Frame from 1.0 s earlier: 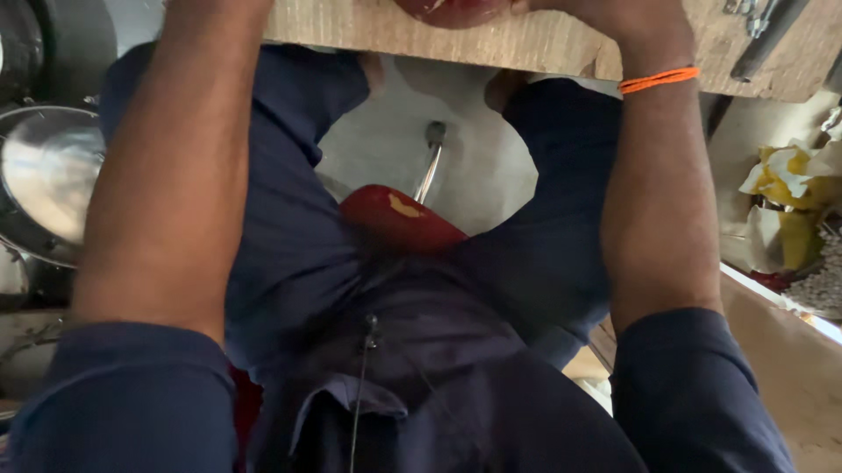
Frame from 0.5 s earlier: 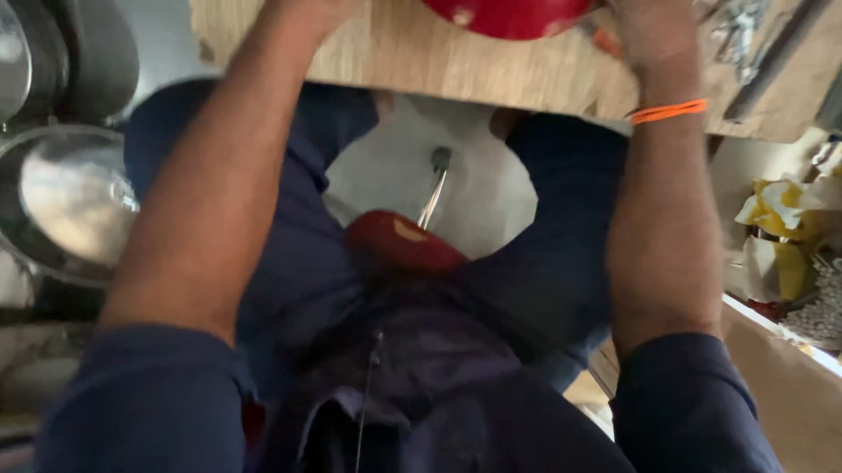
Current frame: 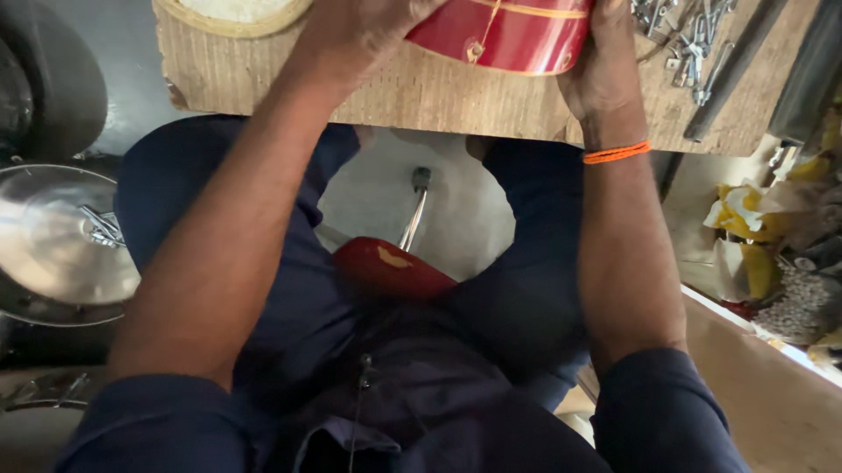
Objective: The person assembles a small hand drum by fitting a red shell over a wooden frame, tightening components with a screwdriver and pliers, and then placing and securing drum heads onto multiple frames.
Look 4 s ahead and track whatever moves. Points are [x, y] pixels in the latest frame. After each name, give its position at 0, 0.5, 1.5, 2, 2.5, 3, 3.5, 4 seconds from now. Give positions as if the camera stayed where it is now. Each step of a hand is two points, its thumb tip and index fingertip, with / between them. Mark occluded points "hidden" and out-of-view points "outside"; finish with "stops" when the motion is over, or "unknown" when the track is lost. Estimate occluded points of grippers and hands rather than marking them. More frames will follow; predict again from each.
red wooden drum shell: [500, 32] [487, 45] [481, 55] [466, 55] [468, 17] [468, 13] [473, 7] [469, 2]
left hand: [436, 33]/outside [455, 65]/outside [456, 120]/outside [436, 152]/outside [441, 119]/outside [439, 109]/outside [453, 101]/outside [448, 101]/outside
right hand: [624, 2]/outside [590, 31]/outside [537, 105]/outside [486, 158]/outside [487, 123]/outside [483, 117]/outside [479, 116]/outside [488, 106]/outside

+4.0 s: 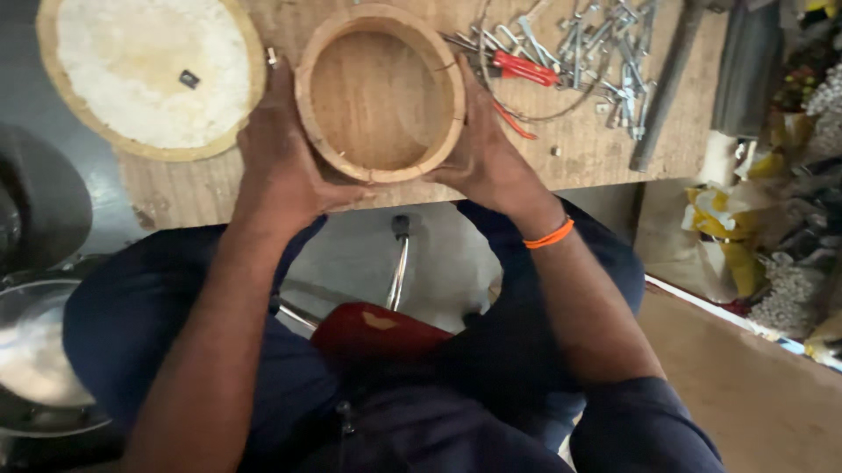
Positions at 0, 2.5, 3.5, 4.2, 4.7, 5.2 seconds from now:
red wooden drum shell: [380, 95] [397, 107] stops
cream drum head with laced rim: hidden hidden hidden [541, 8] [477, 16] [481, 16]

